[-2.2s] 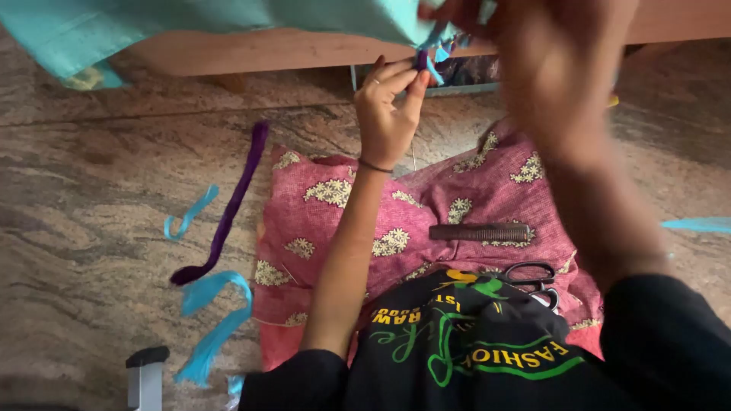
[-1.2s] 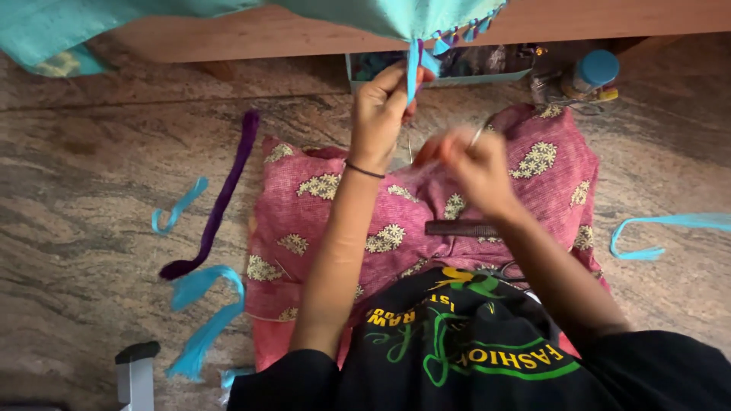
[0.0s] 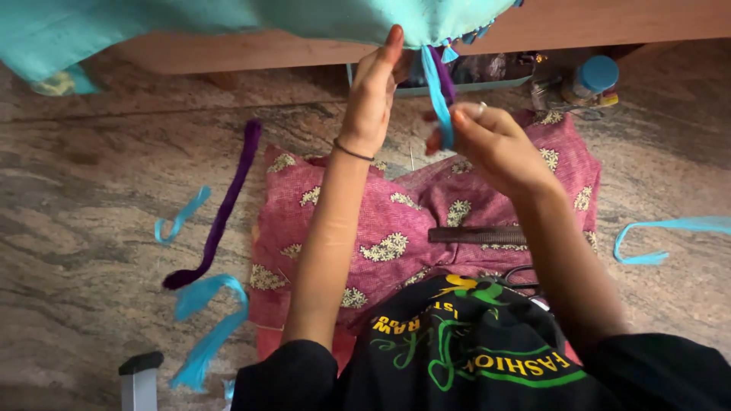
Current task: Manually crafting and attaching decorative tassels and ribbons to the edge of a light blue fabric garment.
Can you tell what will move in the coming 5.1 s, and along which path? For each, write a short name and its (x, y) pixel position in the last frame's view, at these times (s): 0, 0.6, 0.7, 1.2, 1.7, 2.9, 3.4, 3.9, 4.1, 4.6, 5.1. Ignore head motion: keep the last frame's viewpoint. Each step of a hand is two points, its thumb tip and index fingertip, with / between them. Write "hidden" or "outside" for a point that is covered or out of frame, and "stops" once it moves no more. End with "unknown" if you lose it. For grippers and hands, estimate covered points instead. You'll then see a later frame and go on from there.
dark brown comb: (480, 235) (480, 235) (480, 235) (480, 235) (480, 235) (480, 235) (460, 159) (436, 65) (425, 85) (432, 102) (438, 119)
blue and purple tassel thread bundle: (440, 91) (471, 89) (475, 90) (430, 88) (426, 68) (395, 66) (402, 67) (408, 69) (402, 75) stops
left hand: (396, 37)/(399, 65) (436, 61)/(447, 56) (434, 57)/(441, 53) (425, 60)/(440, 52) (422, 67)/(432, 56) (386, 42)/(383, 58) unknown
right hand: (456, 113)/(429, 119) (508, 116)/(487, 127) (512, 117)/(490, 128) (444, 158)/(442, 141) (445, 84)/(433, 67) (397, 77)/(383, 75) (466, 211)/(463, 196) (475, 54)/(461, 52) (456, 65)/(455, 63) (474, 83)/(456, 68) (468, 109)/(457, 104)

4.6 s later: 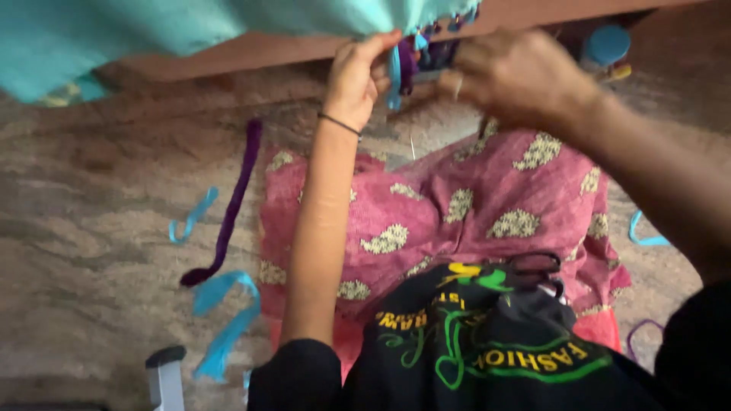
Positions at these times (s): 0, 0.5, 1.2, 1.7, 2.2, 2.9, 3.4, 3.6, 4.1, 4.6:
dark brown comb: (427, 100) (436, 115) (504, 64) (497, 86) (496, 107) (426, 73) (425, 222) (418, 208) stops
blue and purple tassel thread bundle: (400, 69) (398, 66) (410, 67) (417, 70) (413, 69) (393, 66) (391, 65) (390, 63) (385, 54) (390, 82)
left hand: (388, 34)/(397, 34) (388, 35)/(397, 40) (407, 41)/(413, 60) (407, 37)/(423, 42) (402, 36)/(418, 47) (383, 31)/(398, 40) (391, 62)/(401, 55) (392, 66)/(403, 58) (368, 66)/(374, 47) (393, 43)/(402, 54)
right hand: (474, 74)/(454, 59) (469, 101)/(458, 96) (473, 58)/(483, 71) (475, 93)/(451, 83) (490, 103)/(484, 99) (466, 75)/(438, 70) (445, 208)/(432, 211) (441, 157)/(432, 145) (386, 61)/(380, 68) (396, 67)/(387, 73)

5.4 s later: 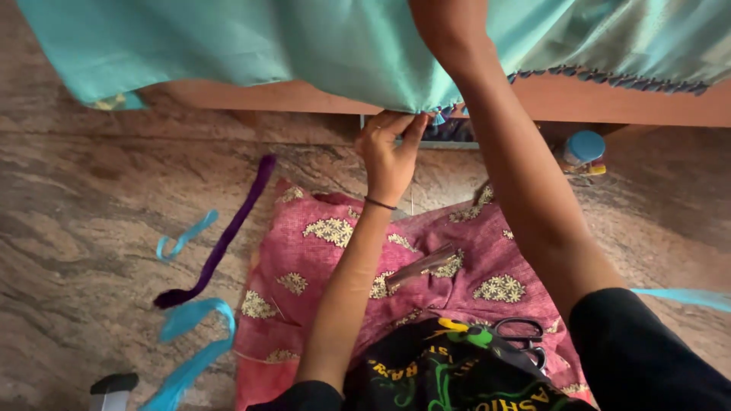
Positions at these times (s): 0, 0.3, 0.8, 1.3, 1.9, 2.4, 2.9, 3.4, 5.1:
blue and purple tassel thread bundle: (416, 116) (418, 116) (414, 114) (413, 109) (413, 111) (417, 126) (422, 132) (423, 132) hidden

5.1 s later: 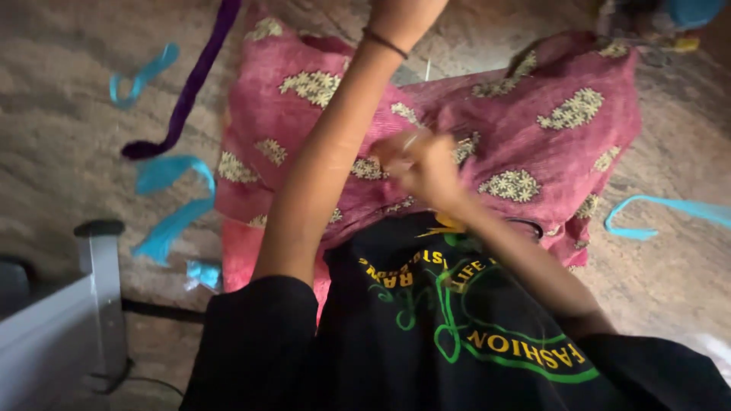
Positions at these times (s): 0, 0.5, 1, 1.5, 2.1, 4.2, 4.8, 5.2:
right hand: (398, 149)/(386, 147) (599, 93)/(594, 86) (729, 376)/(686, 382) (727, 226)/(693, 206) outside unknown

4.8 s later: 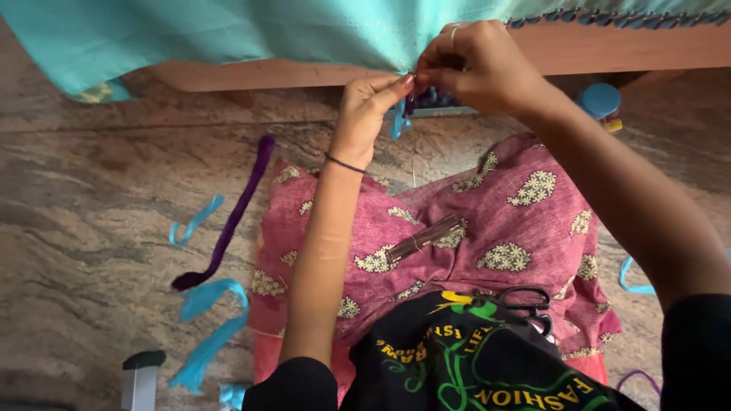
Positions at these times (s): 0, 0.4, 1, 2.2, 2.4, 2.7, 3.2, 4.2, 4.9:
blue and purple tassel thread bundle: (402, 110) (408, 85) (384, 98) (384, 105) (380, 104) (395, 105) (382, 106) (389, 95) (388, 87)
thin gold thread: hidden hidden hidden hidden hidden hidden (379, 79) hidden (366, 105)
left hand: (408, 81)/(419, 84) (410, 75)/(415, 76) (395, 82)/(392, 78) (392, 86)/(388, 83) (392, 88)/(388, 81) (385, 90)/(395, 88) (395, 86)/(393, 84) (390, 91)/(386, 88) (394, 81)/(393, 85)
right hand: (423, 79)/(419, 69) (430, 45)/(421, 39) (362, 68)/(363, 62) (366, 77)/(365, 66) (388, 83)/(376, 73) (400, 91)/(393, 81) (377, 75)/(366, 72) (409, 94)/(402, 83) (406, 59)/(408, 59)

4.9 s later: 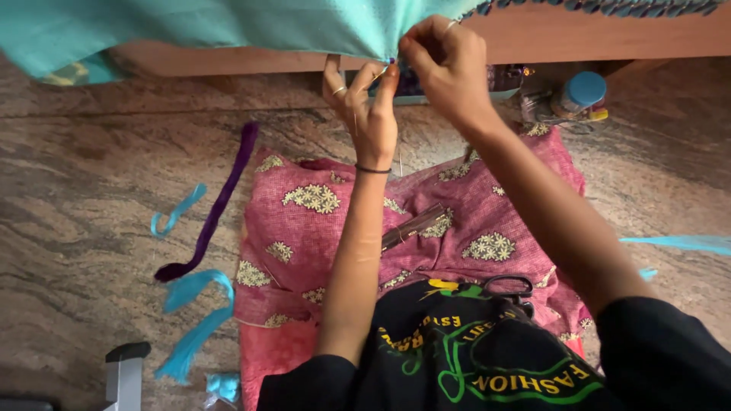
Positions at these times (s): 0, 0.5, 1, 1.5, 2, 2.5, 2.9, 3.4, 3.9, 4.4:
blue and purple tassel thread bundle: (386, 78) (396, 93) (392, 97) (389, 101) (385, 106) (400, 104) (391, 99) (393, 92) (394, 98) (395, 104)
thin gold thread: (363, 97) (361, 103) (354, 104) hidden hidden hidden (396, 74) (368, 78) hidden hidden
left hand: (393, 72)/(392, 76) (396, 72)/(390, 71) (397, 75)/(392, 78) (388, 81)/(390, 62) (384, 71)/(383, 71) (393, 80)/(386, 78) (386, 71)/(390, 73) (378, 63)/(375, 67) (403, 76)/(401, 76) (385, 74)/(382, 67)
right hand: (405, 48)/(407, 49) (411, 63)/(404, 66) (406, 62)/(402, 68) (405, 63)/(402, 66) (394, 87)/(398, 85) (399, 82)/(401, 71) (410, 83)/(414, 80) (414, 77)/(419, 77) (415, 84)/(419, 81) (403, 72)/(418, 47)

